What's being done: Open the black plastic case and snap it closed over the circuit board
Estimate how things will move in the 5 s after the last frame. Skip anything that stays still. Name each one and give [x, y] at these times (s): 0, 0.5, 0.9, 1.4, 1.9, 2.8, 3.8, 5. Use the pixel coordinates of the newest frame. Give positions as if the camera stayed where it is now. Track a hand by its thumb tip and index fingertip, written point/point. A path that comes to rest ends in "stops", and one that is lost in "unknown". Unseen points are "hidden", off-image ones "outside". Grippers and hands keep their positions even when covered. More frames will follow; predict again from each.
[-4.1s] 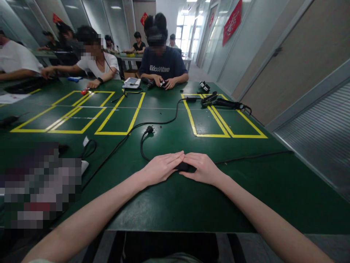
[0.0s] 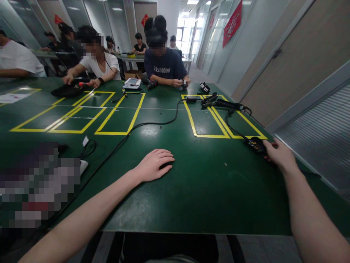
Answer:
black plastic case lid: [257, 145] [258, 146] [229, 155] [169, 174] [171, 160] [172, 152] stops
black plastic case base: [255, 148] [255, 148] [231, 159] [170, 186] [175, 175] [175, 175] [175, 175] [174, 167]
circuit board with black power cord: [257, 145] [263, 143] [228, 157] [171, 178] [173, 168] [174, 169] [173, 160] [173, 165]
left hand: [172, 167]/[175, 162] [172, 166]/[176, 163] [172, 168]/[175, 165] [178, 185]/[167, 174] [173, 179]/[176, 157] [172, 172]/[174, 163] [162, 159]/[163, 159] [164, 163]/[166, 166]

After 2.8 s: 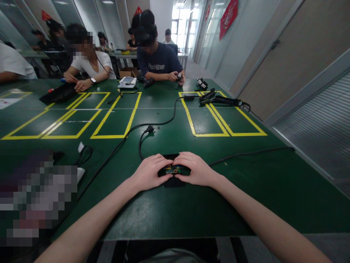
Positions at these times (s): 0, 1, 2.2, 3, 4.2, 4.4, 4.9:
black plastic case lid: [172, 157] [172, 157] [172, 157] [173, 155] [174, 167] stops
black plastic case base: [174, 182] [174, 182] [174, 169] [174, 169] [173, 171] stops
circuit board with black power cord: [173, 170] [172, 161] [173, 167] [174, 166] [173, 168] stops
left hand: [172, 175]/[174, 165] [161, 162]/[162, 161] [163, 165]/[165, 168] [162, 164]/[169, 158] [163, 171]/[169, 164] [166, 173]/[168, 164] [167, 173]/[170, 162]
right hand: [175, 175]/[172, 169] [183, 160]/[180, 160] [182, 162]/[184, 166] [181, 158]/[177, 153] [180, 175]/[181, 171] [178, 172]/[179, 170] [175, 172]/[174, 170]

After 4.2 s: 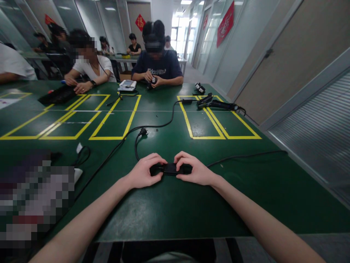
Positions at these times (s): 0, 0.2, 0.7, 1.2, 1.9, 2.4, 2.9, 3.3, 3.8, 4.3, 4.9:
black plastic case lid: [171, 168] [170, 167] [169, 167] [169, 166] [173, 168] [173, 174] [173, 171] [170, 167] [171, 167] [171, 166] [179, 159]
black plastic case base: [171, 173] [170, 173] [169, 172] [169, 171] [173, 174] [173, 179] [173, 175] [170, 171] [171, 172] [172, 169] [179, 163]
circuit board with black power cord: [171, 170] [170, 170] [169, 170] [169, 169] [173, 171] [173, 176] [173, 173] [170, 169] [171, 169] [172, 167] [179, 161]
left hand: [161, 172]/[167, 166] [163, 174]/[166, 166] [164, 175]/[168, 164] [166, 174]/[168, 164] [169, 176]/[169, 167] [171, 180]/[168, 175] [173, 178]/[168, 171] [172, 170]/[164, 173] [171, 174]/[166, 167] [171, 171]/[167, 168] [171, 169]/[170, 152]
right hand: [177, 176]/[178, 173] [175, 174]/[176, 172] [172, 174]/[171, 171] [172, 174]/[168, 170] [174, 177]/[171, 167] [175, 181]/[172, 174] [173, 176]/[169, 167] [177, 170]/[166, 166] [173, 175]/[169, 165] [172, 174]/[167, 163] [179, 160]/[175, 156]

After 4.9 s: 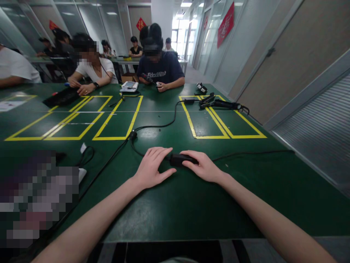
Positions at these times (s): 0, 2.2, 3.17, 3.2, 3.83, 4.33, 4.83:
black plastic case lid: [183, 159] [252, 139] [256, 140] [256, 140] [253, 140] [253, 141] [242, 142]
black plastic case base: [182, 163] [251, 142] [254, 143] [254, 143] [251, 142] [249, 143] [240, 144]
circuit board with black power cord: [183, 161] [253, 139] [259, 139] [259, 139] [256, 139] [263, 139] [249, 141]
left hand: [175, 168]/[173, 152] [171, 172]/[176, 166] [170, 172]/[173, 170] stops
right hand: [183, 160]/[179, 156] [262, 137]/[259, 139] [251, 139]/[258, 139] [251, 139]/[258, 140] [247, 140]/[252, 142] [255, 138]/[260, 135] [240, 141]/[245, 140]

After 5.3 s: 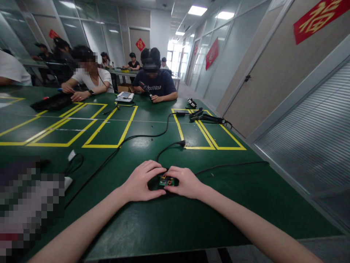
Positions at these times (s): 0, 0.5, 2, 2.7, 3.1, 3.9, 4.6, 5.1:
black plastic case lid: [166, 178] [162, 181] [164, 163] stops
circuit board with black power cord: [167, 181] [164, 184] [164, 175] [164, 172] [165, 175] stops
left hand: [165, 191]/[167, 173] [165, 198]/[171, 173] [154, 176]/[158, 172] [154, 173]/[154, 171] [155, 175]/[155, 175] [155, 176]/[155, 179] [155, 176]/[153, 180] [158, 180]/[154, 180]
right hand: [165, 188]/[163, 180] [162, 188]/[159, 179] [165, 181]/[163, 170] [174, 165]/[178, 173] [174, 167]/[182, 177] [172, 171]/[173, 177] [174, 173]/[178, 179] [173, 172]/[175, 176]

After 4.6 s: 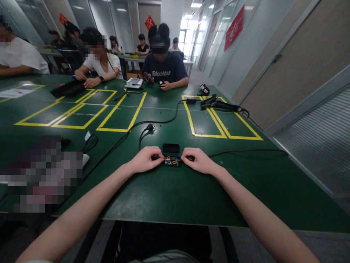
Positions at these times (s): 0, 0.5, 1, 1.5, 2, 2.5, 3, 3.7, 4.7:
black plastic case lid: [171, 148] [171, 148] [172, 149] [172, 151] [174, 153] [174, 153] [174, 157] stops
left hand: [162, 159]/[160, 163] [165, 163]/[161, 163] [167, 167]/[164, 162] [167, 166]/[171, 158] [168, 165]/[171, 151] [167, 167]/[174, 146] [168, 164]/[174, 151] [169, 163]/[174, 153] [171, 161]/[174, 156]
right hand: [181, 158]/[185, 164] [180, 157]/[182, 161] [180, 157]/[173, 148] [179, 157]/[174, 145] [180, 158]/[179, 156] [181, 157]/[179, 156] [176, 169]/[177, 160] [175, 163]/[169, 148] [175, 163]/[172, 157]

